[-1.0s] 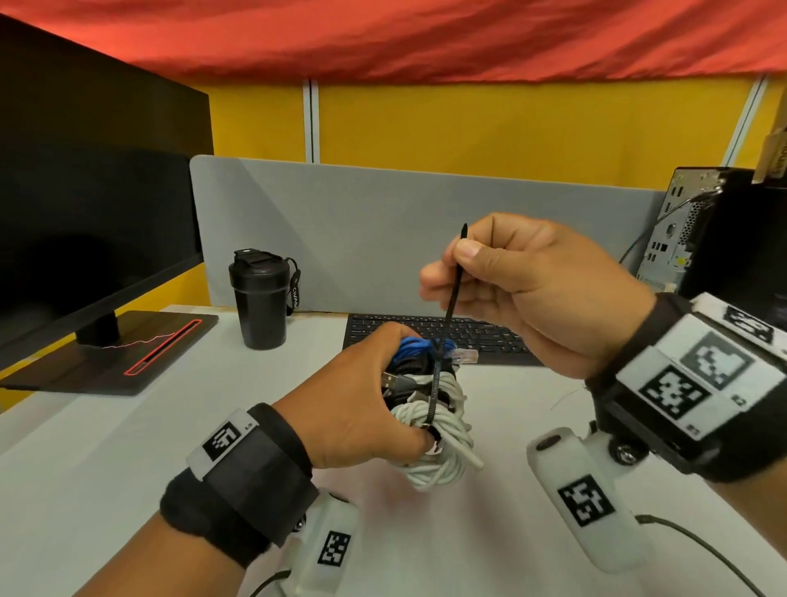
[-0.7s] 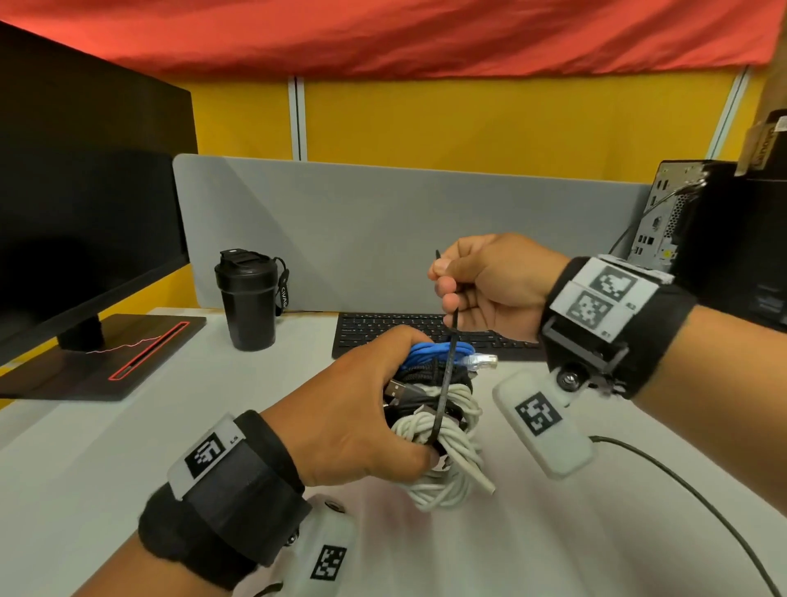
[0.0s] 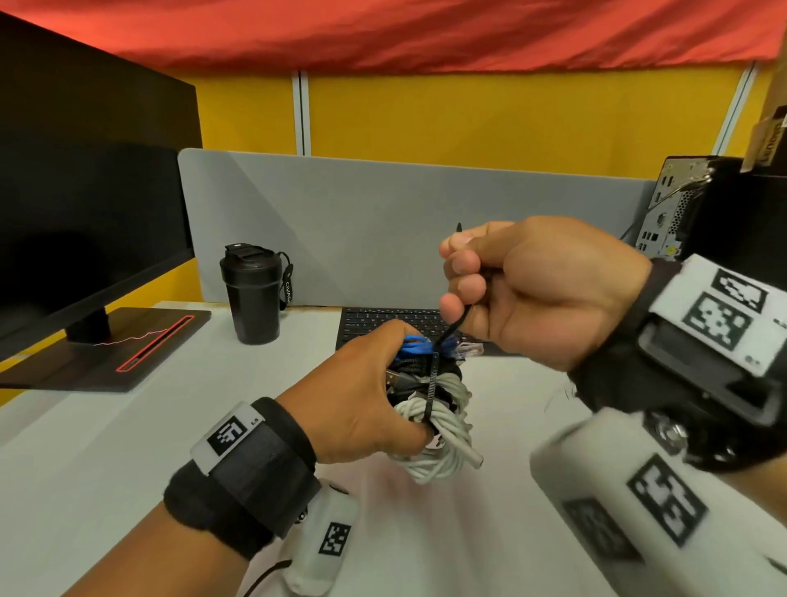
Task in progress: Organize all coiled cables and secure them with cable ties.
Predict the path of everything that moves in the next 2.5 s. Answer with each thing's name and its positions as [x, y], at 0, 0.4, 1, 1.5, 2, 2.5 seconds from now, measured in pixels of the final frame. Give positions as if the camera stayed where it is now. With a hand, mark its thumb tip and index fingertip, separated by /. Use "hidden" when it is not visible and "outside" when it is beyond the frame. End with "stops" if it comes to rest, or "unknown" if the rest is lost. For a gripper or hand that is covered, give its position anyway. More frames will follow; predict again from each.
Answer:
bundle of coiled white, black and blue cables with a black cable tie: [432, 406] [443, 420] [435, 418] [428, 378] [429, 377] [426, 395]
left hand: [435, 432]/[437, 358] [439, 448]/[450, 379] [438, 437]/[446, 370] [427, 367]/[437, 344] [431, 344]/[445, 372] [410, 343]/[409, 373]
right hand: [459, 257]/[443, 246] [453, 272]/[436, 266] [467, 248]/[456, 244] [454, 321]/[426, 321] [456, 347]/[434, 395] [453, 370]/[449, 391]

